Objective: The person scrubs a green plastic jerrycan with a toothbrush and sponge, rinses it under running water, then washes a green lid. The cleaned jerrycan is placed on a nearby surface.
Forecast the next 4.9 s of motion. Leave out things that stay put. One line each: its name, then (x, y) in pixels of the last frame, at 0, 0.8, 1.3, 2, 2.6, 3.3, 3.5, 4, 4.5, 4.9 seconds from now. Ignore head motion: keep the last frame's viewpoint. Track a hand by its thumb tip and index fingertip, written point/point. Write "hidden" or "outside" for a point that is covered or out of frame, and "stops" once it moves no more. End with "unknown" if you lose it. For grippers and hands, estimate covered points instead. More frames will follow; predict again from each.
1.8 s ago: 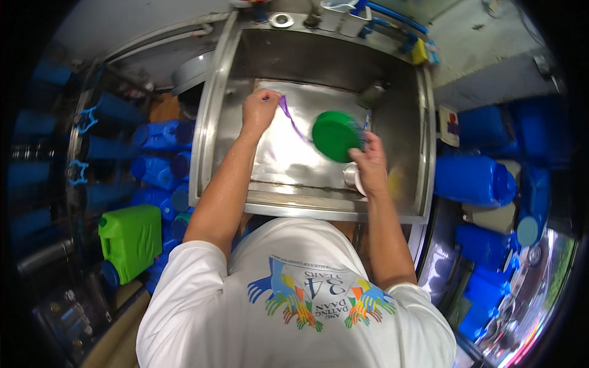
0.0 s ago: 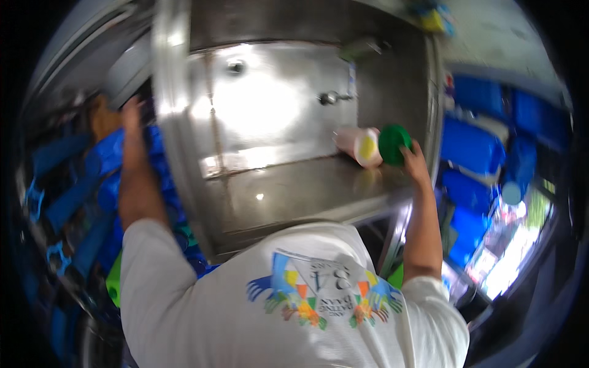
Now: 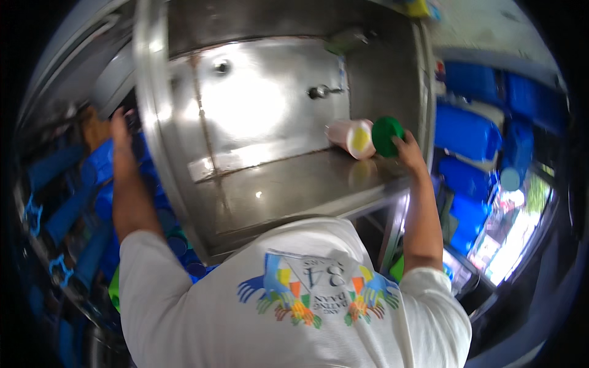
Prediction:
round green plastic lid: (387, 136) (348, 135) (351, 133) (316, 82) (316, 62) (323, 75) (317, 78) (320, 71) (325, 67) (319, 80)
left hand: (125, 105)/(130, 105) (95, 223)/(101, 206) (149, 87)/(149, 89) outside (315, 37)/(317, 43) (333, 41)/(329, 49) (328, 39)/(325, 48) (339, 45)/(332, 50) (343, 58)/(337, 61) (329, 43)/(327, 54)
right hand: (391, 136)/(392, 132) (346, 128)/(347, 127) (352, 131)/(352, 128) (329, 95)/(327, 80) (318, 30)/(309, 22) (328, 27)/(313, 29) (330, 27)/(321, 24) (332, 30)/(314, 34) (337, 33)/(315, 37) (320, 34)/(311, 33)

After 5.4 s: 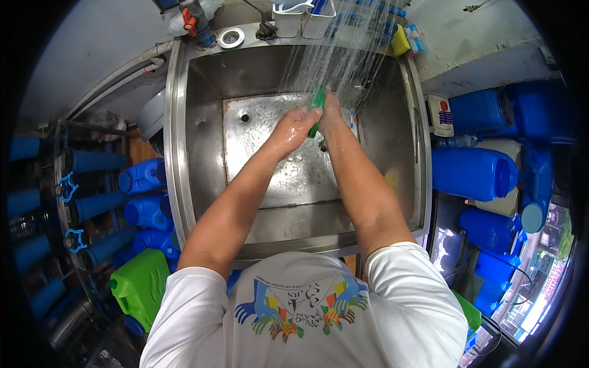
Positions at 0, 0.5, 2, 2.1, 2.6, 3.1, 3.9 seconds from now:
round green plastic lid: (316, 110) (314, 106) (303, 112) (306, 121) (297, 123) (301, 129) (306, 125)
small dark green cap: hidden (305, 125) (276, 132) (283, 140) (272, 143) (256, 154) (284, 144)
left hand: (316, 106)/(315, 109) (321, 133)/(309, 121) (283, 111)/(287, 116) (288, 116)/(292, 121) (279, 120)/(285, 119) (265, 135)/(267, 135) (291, 120)/(295, 117)
right hand: (327, 87)/(308, 91) (307, 96)/(295, 102) (307, 139)/(306, 121) (298, 143)/(300, 111) (291, 158)/(292, 136) (291, 160)/(292, 128) (285, 152)/(296, 110)

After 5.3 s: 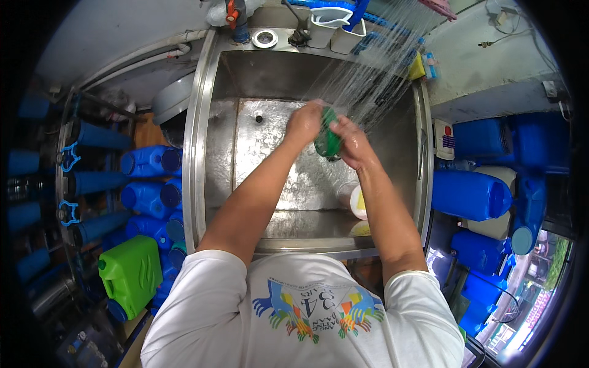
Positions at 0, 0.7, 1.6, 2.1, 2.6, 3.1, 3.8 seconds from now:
round green plastic lid: (328, 133) (312, 113) (303, 112) (318, 110) (313, 119) (343, 161) (337, 158)
small dark green cap: hidden (298, 140) (255, 132) (243, 60) (231, 32) (233, 43) (366, 63)
left hand: (326, 107)/(324, 110) (299, 109)/(307, 122) (257, 107)/(261, 111) (230, 36)/(246, 46) (224, 16)/(234, 17) (237, 19)/(241, 29) (379, 43)/(357, 31)
right hand: (335, 119)/(326, 118) (319, 137)/(313, 129) (314, 137)/(310, 132) (319, 138)/(319, 136) (324, 150)/(322, 145) (348, 162)/(348, 162) (341, 159)/(344, 159)

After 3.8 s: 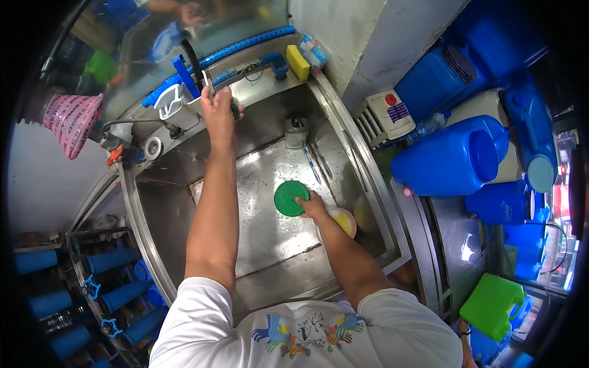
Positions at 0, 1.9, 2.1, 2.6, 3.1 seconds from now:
round green plastic lid: (292, 198) (306, 207) (295, 225) (445, 244) (467, 252)
small dark green cap: (235, 110) (223, 221) (230, 237) (237, 233) (318, 215)
left hand: (226, 86)/(209, 84) (226, 203)/(227, 208) (232, 224)/(234, 227) (235, 227)/(237, 224) (315, 228)/(314, 203)
right hand: (295, 198)/(301, 194) (308, 197)/(306, 178) (297, 229)/(298, 213) (444, 255)/(452, 247) (453, 246)/(461, 242)

